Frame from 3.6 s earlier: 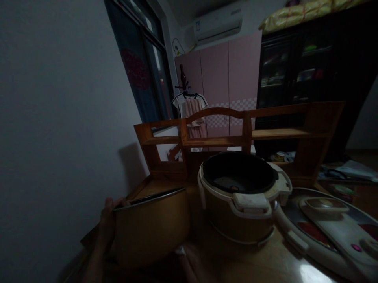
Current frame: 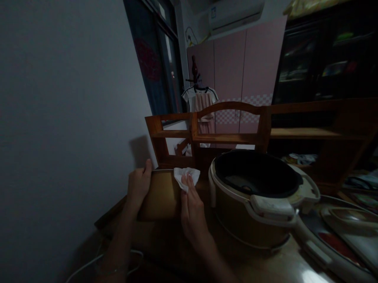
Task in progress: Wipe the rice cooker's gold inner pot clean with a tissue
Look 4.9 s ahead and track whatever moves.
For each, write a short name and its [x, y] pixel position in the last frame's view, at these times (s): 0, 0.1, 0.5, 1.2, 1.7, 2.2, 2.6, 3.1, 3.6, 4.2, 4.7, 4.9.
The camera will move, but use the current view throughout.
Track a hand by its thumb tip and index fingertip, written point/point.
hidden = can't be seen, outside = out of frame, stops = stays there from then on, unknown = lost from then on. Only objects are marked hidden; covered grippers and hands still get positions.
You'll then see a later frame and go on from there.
white tissue: [186, 178] [187, 179] [187, 190] [185, 215] [183, 179] [185, 195] [187, 209] [188, 179] [187, 192] [187, 213] [193, 181] [185, 178]
right hand: [185, 193]/[185, 176] [186, 193]/[185, 177] [187, 207]/[184, 190] [188, 240]/[184, 216] [184, 193]/[182, 177] [186, 214]/[182, 195] [189, 233]/[184, 211] [189, 194]/[188, 178] [188, 210]/[184, 192] [189, 235]/[185, 213] [195, 197]/[190, 182] [186, 191]/[182, 177]

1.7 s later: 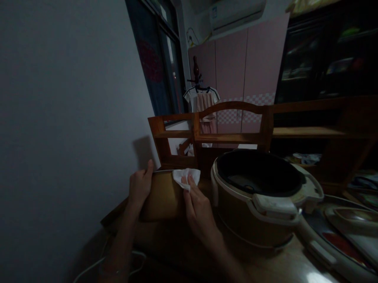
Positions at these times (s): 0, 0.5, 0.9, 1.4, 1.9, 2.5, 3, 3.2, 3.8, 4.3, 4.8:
gold inner pot: [166, 195] [168, 193] [170, 191] [168, 194] [169, 191] stops
white tissue: [186, 178] [188, 193] [190, 207] [191, 178] [190, 191] [190, 211] [196, 180] [188, 177] [187, 193] [189, 203] [195, 178]
left hand: [153, 163]/[152, 180] [153, 160]/[152, 177] [153, 160]/[154, 176] [156, 160]/[154, 177] [153, 160]/[154, 175] [155, 159]/[156, 173] [150, 160]/[151, 176] [151, 160]/[151, 177] [151, 159]/[151, 176] stops
right hand: [187, 192]/[185, 177] [189, 213]/[185, 194] [193, 231]/[187, 209] [192, 193]/[190, 177] [191, 208]/[187, 191] [192, 233]/[188, 212] [197, 195]/[193, 181] [189, 190]/[185, 176] [190, 211]/[185, 193] [192, 225]/[186, 204] [195, 195]/[192, 178]

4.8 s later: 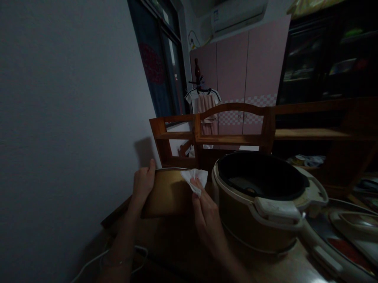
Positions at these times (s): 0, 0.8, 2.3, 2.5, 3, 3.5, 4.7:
white tissue: [196, 180] [187, 196] [185, 188] [185, 195] [186, 204] [184, 209] [177, 216]
right hand: [195, 197]/[192, 180] [190, 216]/[184, 197] [186, 207]/[181, 189] [187, 215]/[182, 194] [189, 227]/[183, 203] [188, 233]/[182, 208] [184, 240]/[175, 214]

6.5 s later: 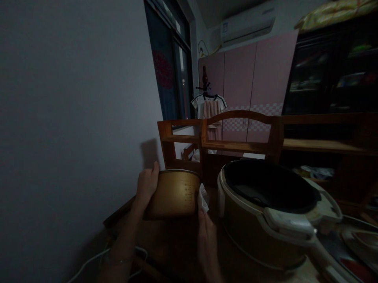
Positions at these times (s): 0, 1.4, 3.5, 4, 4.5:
white tissue: [203, 199] [172, 223] [179, 202] [199, 191] [184, 201]
right hand: [201, 211]/[195, 204] [172, 246]/[168, 220] [184, 224]/[174, 206] [199, 204]/[199, 190] [182, 224]/[179, 201]

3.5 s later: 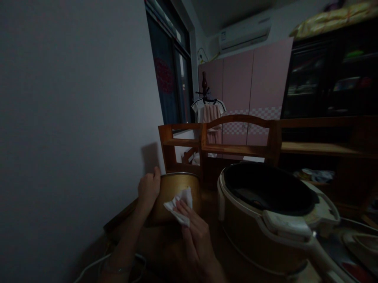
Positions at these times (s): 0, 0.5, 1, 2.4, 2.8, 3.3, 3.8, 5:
white tissue: [180, 205] [200, 194] [184, 204] [180, 212] [193, 212] [182, 187] [192, 188] hidden
right hand: [184, 227]/[175, 209] [199, 207]/[199, 193] [183, 227]/[180, 204] [183, 239]/[177, 213] [196, 225]/[192, 211] [183, 203]/[179, 186] [193, 201]/[190, 186] unknown

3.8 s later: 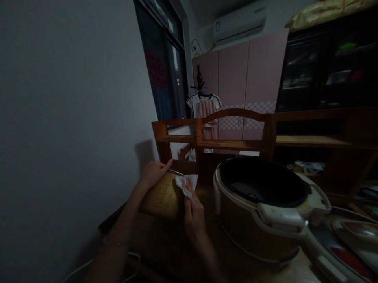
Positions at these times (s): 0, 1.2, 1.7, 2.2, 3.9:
white tissue: [187, 185] hidden [185, 210] hidden hidden
left hand: [172, 161]/[163, 176] [163, 159]/[156, 174] [160, 156]/[156, 166] [159, 163]/[155, 176] unknown

